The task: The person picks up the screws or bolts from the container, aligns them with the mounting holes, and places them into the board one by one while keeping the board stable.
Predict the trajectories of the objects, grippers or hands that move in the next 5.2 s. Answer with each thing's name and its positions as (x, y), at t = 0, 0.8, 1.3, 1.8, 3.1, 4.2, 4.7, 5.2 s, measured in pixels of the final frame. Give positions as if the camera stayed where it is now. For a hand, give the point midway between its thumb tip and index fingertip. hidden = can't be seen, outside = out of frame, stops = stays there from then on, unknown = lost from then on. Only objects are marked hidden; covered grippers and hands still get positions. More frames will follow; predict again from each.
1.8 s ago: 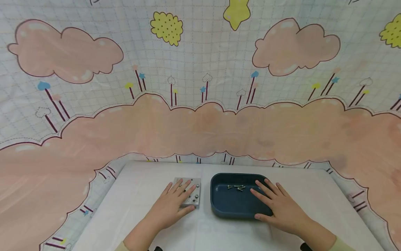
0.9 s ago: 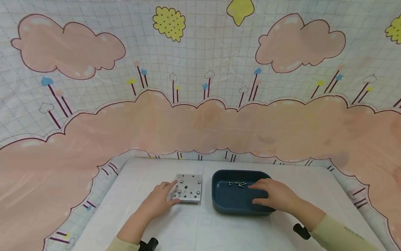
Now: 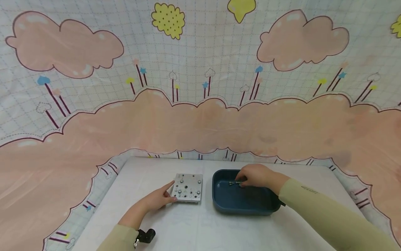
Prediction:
small silver screw: (231, 183) hidden hidden hidden (211, 171) (182, 174) stops
right hand: (234, 184) (228, 185) (227, 186) (225, 187) (206, 173) (178, 172) stops

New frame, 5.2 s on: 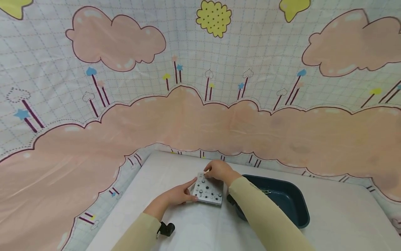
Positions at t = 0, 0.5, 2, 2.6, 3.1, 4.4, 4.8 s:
small silver screw: hidden hidden hidden hidden hidden (240, 174) (227, 173)
right hand: (201, 174) (212, 169) (250, 190) (249, 190) (249, 190) (236, 174) (222, 172)

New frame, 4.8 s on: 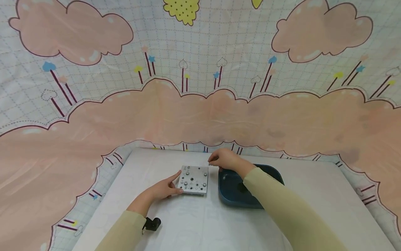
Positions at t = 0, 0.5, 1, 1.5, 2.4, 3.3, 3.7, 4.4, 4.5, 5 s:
small silver screw: (209, 165) (199, 167) stops
right hand: (205, 164) (195, 165) (195, 166) (195, 168) (210, 164) (243, 179) (241, 180) (238, 181) stops

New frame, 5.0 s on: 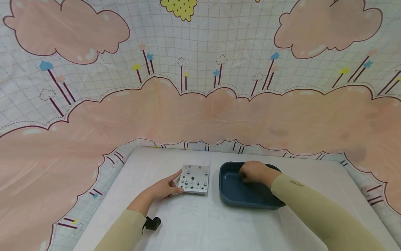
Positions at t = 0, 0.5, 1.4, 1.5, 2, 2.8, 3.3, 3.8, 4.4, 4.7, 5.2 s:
silver bolt: hidden hidden (213, 171) (209, 170) (195, 174) (192, 177) stops
right hand: (238, 180) (237, 175) (208, 170) (204, 170) (191, 174) (188, 178) (188, 175) (213, 167) (241, 175) stops

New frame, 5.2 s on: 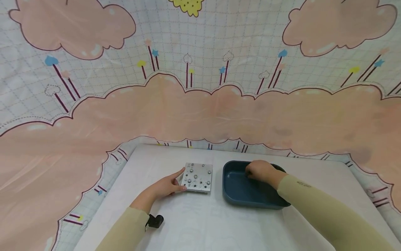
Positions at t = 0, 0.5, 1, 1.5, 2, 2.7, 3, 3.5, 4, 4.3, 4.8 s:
small silver screw: hidden hidden hidden hidden (238, 168) (205, 165) (193, 166) (188, 165) stops
right hand: (243, 177) (241, 179) (240, 179) (239, 173) (234, 170) (202, 166) (189, 165) (184, 163) stops

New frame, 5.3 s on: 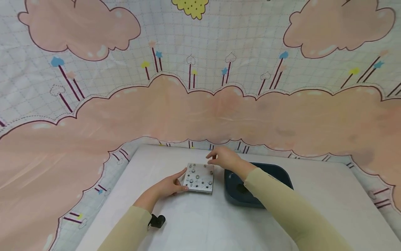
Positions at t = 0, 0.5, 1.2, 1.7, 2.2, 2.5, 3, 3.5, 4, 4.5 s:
right hand: (203, 161) (239, 171) (253, 178) (254, 179) (254, 182) (254, 182) (250, 179) (247, 182) stops

